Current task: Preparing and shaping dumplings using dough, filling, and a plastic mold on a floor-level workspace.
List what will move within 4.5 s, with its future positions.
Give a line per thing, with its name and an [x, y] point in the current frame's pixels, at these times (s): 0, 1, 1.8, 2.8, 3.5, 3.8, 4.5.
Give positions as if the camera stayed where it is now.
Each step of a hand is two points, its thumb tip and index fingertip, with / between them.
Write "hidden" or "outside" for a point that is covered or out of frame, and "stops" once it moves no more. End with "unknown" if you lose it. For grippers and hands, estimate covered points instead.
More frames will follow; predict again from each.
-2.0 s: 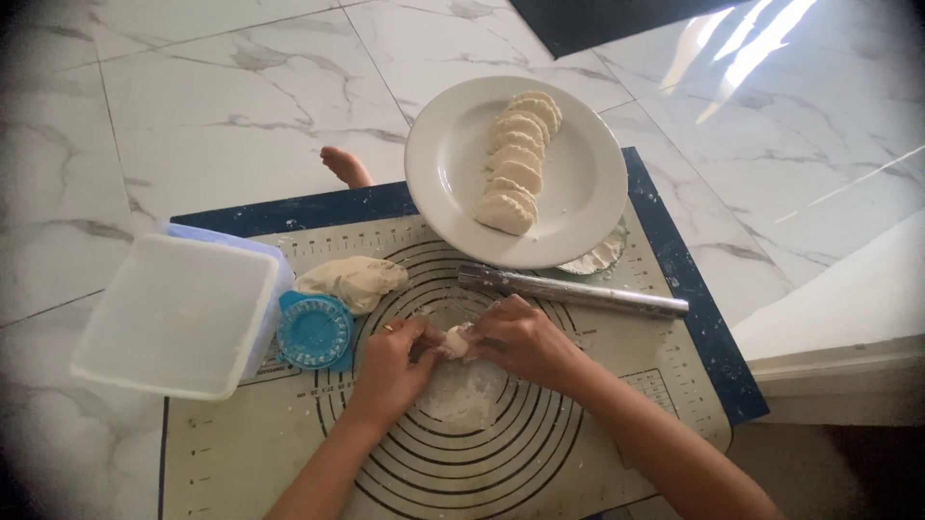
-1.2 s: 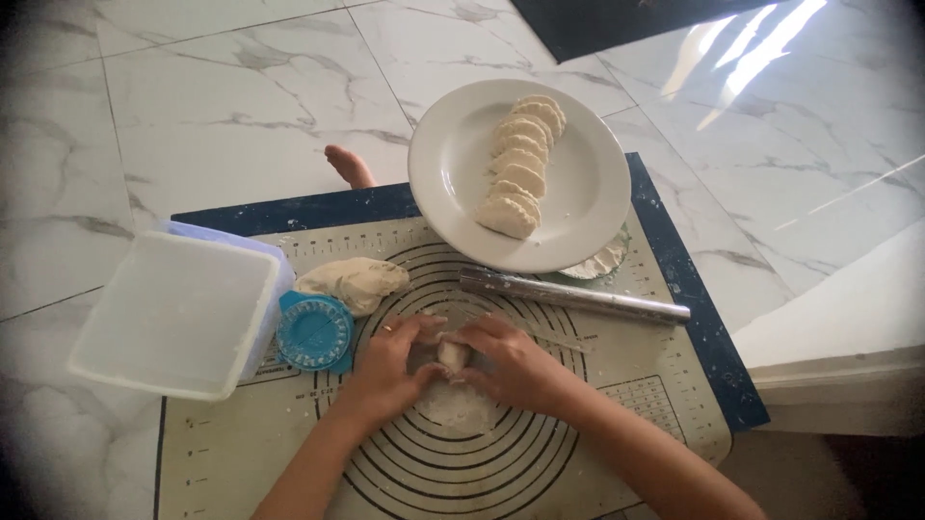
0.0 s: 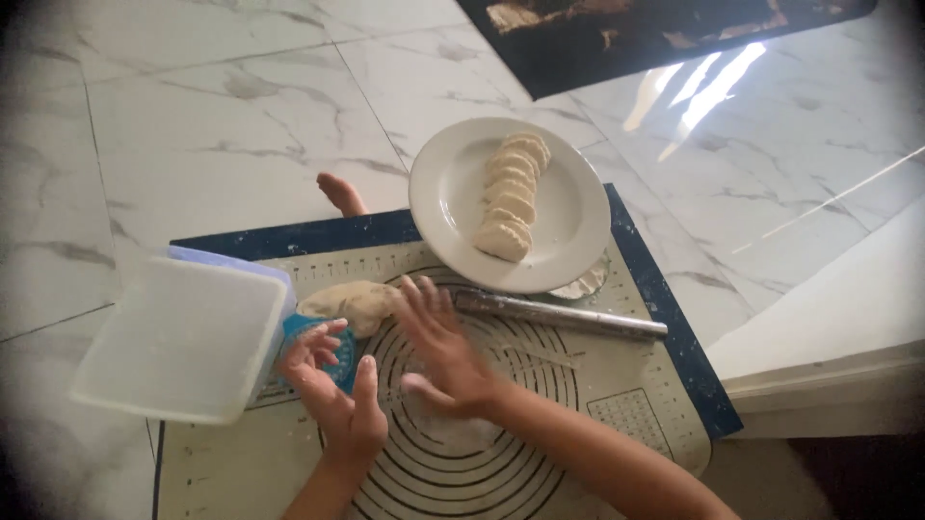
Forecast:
metal rolling pin: [556, 315] [530, 341] [482, 379] [482, 389] [482, 380] [477, 396] [486, 390]
left hand: [366, 365]/[326, 332] [511, 411]/[481, 371] [476, 344]/[421, 279] [480, 388]/[417, 301] [479, 363]/[416, 283] [481, 392]/[417, 315] [487, 393]/[432, 314]
right hand: [403, 376]/[397, 297] [597, 352]/[589, 333] [524, 332]/[533, 291] [523, 356]/[546, 306] [512, 343]/[535, 288] [523, 372]/[547, 317] [523, 361]/[543, 309]

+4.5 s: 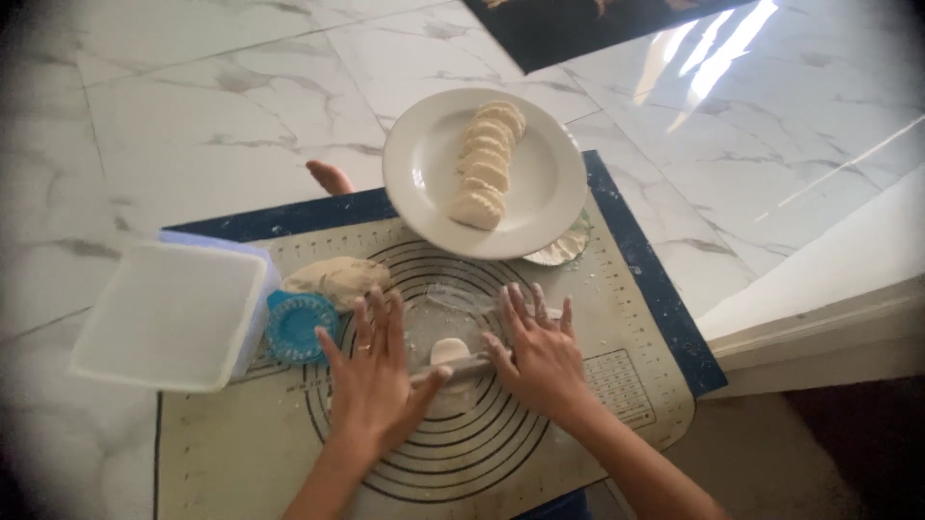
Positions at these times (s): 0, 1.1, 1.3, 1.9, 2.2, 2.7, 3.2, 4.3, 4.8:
metal rolling pin: [454, 368] [460, 365] [458, 359] [446, 357] [449, 368] [523, 312] [552, 279] [545, 287] [545, 287]
clear plastic knife: [488, 305] [488, 305] [488, 305] [488, 305] [488, 305] [488, 305] [488, 305] [490, 352] [509, 362]
left hand: [449, 368]/[393, 296] [441, 357]/[372, 299] [452, 357]/[383, 289] [457, 364]/[388, 286] [458, 362]/[392, 288] [428, 347]/[408, 331] [465, 365]/[451, 328] [457, 370]/[449, 331] [450, 367]/[438, 356]
right hand: [488, 338]/[507, 287] [488, 322]/[505, 272] [490, 318]/[511, 268] [486, 318]/[508, 268] [484, 332]/[508, 273] [576, 321]/[574, 302] [547, 309]/[546, 299] [492, 341]/[501, 337] [511, 337]/[525, 334]

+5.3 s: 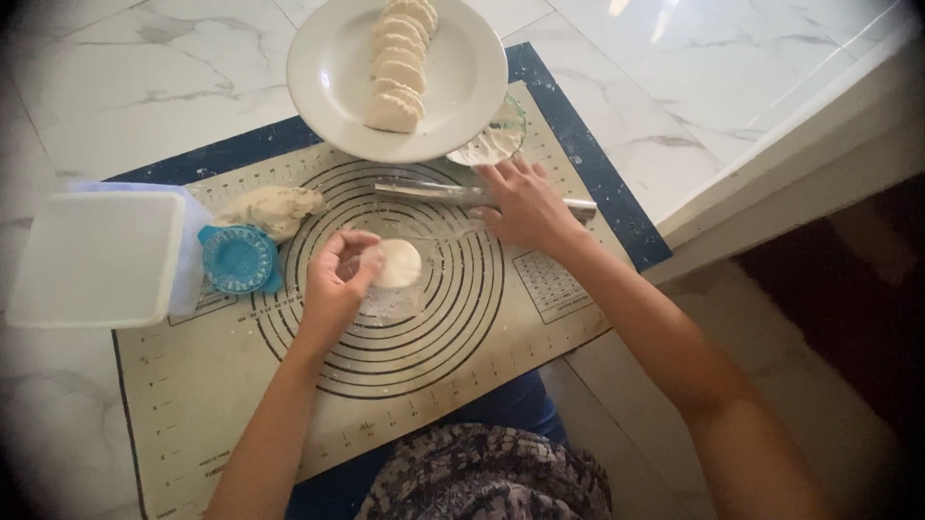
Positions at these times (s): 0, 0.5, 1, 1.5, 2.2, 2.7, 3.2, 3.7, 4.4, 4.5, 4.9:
small dough piece: [393, 263] [395, 288] stops
metal rolling pin: [486, 198] [450, 239] [396, 288] [392, 294] [388, 288] [385, 283] [387, 272] [389, 270] [393, 288] stops
left hand: [381, 255]/[377, 241] [343, 250]/[330, 234] [370, 264]/[312, 233] [380, 286]/[326, 241] [388, 295]/[323, 241] [381, 286]/[318, 227] [385, 261]/[324, 201] [382, 258]/[323, 199] [410, 309]/[320, 237] [407, 312]/[321, 239] [420, 305]/[339, 234]
right hand: [482, 208]/[478, 172] [448, 242]/[442, 240] [396, 257]/[395, 215] [407, 268]/[410, 209] [402, 269]/[409, 205] [397, 258]/[412, 195] [378, 226]/[398, 166] [377, 226]/[391, 167] [401, 270]/[395, 231] [417, 289]/[400, 252] [433, 288]/[418, 265]

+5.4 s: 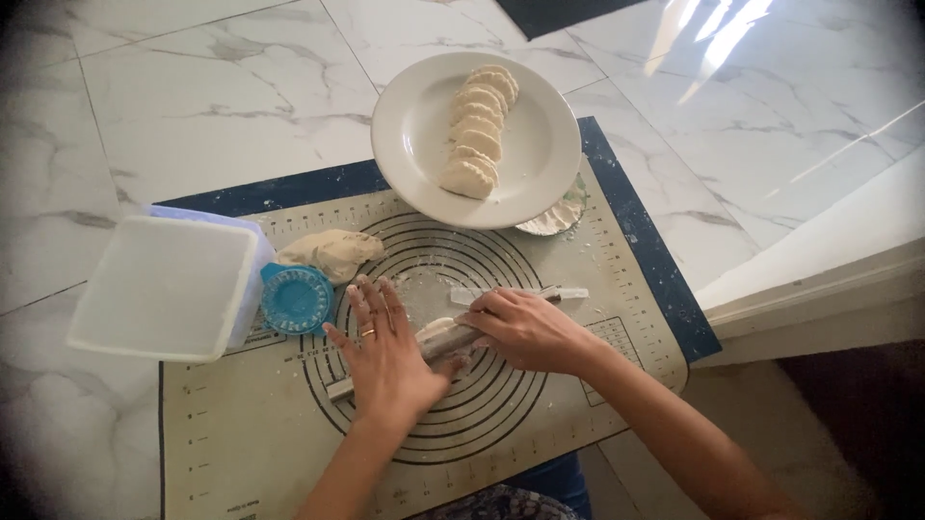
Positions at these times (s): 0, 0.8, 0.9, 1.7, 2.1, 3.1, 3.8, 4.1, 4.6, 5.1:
small dough piece: [439, 332] [462, 355] [464, 355] [455, 339] [451, 338] [453, 337] [443, 348] [439, 347] [440, 351] [433, 355]
metal rolling pin: [448, 342] [451, 325] [451, 325] [525, 256] [524, 245] [518, 254] stops
clear plastic knife: [520, 293] [520, 293] [520, 293] [520, 293] [520, 293] [520, 293] [520, 293] [503, 303] [498, 317] [474, 355]
left hand: [465, 357]/[381, 284] [461, 339]/[462, 312] [461, 341]/[465, 315] [449, 362]/[461, 336] [455, 358]/[457, 348] [429, 331]/[438, 293] [452, 352]/[440, 306] [453, 357]/[423, 271] [445, 348]/[429, 278] [438, 384]/[434, 343]
right hand: [483, 332]/[467, 316] [490, 321]/[480, 305] [491, 322]/[481, 307] [549, 258]/[540, 246] [543, 252]/[539, 238] [483, 360]/[468, 335] [491, 330]/[488, 319] [522, 302]/[522, 300] [513, 316]/[514, 322] [474, 361]/[473, 365]

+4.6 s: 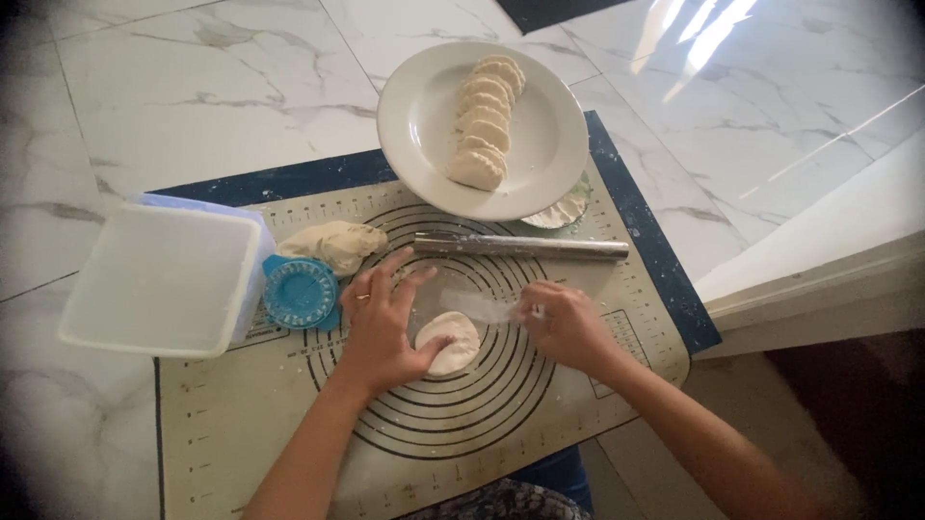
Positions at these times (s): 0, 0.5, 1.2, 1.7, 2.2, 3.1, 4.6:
small dough piece: [448, 344] [440, 349] [366, 345] [247, 273] [405, 312] [422, 309] [425, 285]
blue plastic dumpling mold: [301, 293] [301, 293] [301, 293] [336, 301] [411, 334] [422, 310] [415, 270]
clear plastic knife: [503, 309] [479, 347] [453, 317] [518, 293] stops
left hand: [451, 341]/[434, 270] [445, 378]/[440, 336] [376, 359]/[382, 330] [247, 265]/[223, 266] [406, 296]/[395, 287] [454, 348]/[386, 277] [403, 283]/[398, 274]
right hand: [519, 307]/[519, 313] [482, 353]/[480, 358] [441, 298]/[433, 277] [357, 300]/[357, 306] [431, 318]/[421, 303] [449, 295]/[445, 273] [421, 276]/[422, 250]

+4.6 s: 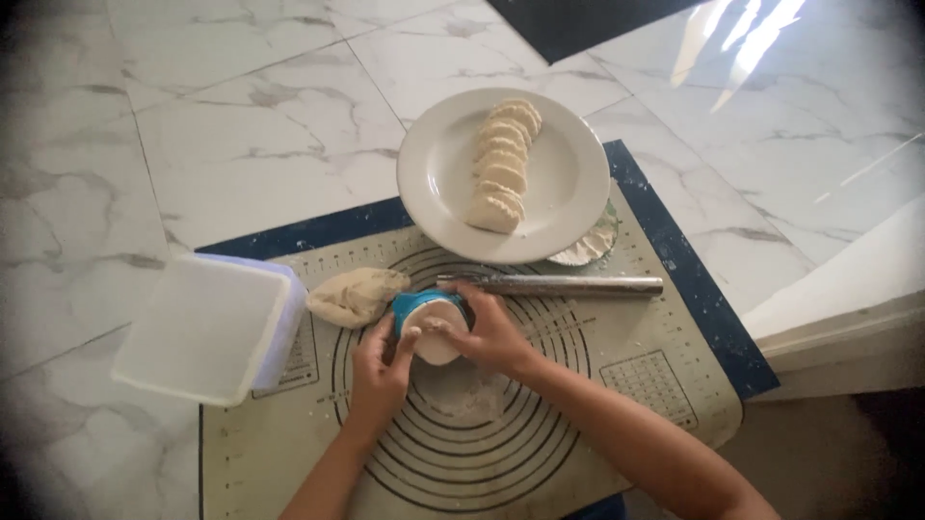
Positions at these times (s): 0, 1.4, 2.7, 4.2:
small dough piece: [437, 332] [408, 316] [472, 309] [460, 326]
blue plastic dumpling mold: [429, 315] [401, 318] [466, 316] [462, 337]
left hand: [415, 331]/[412, 320] [409, 337]/[403, 323] [464, 327]/[456, 323] [470, 343]/[463, 344]
right hand: [430, 325]/[433, 297] [426, 345]/[442, 318] [503, 276]/[456, 289] [470, 275]/[463, 315]

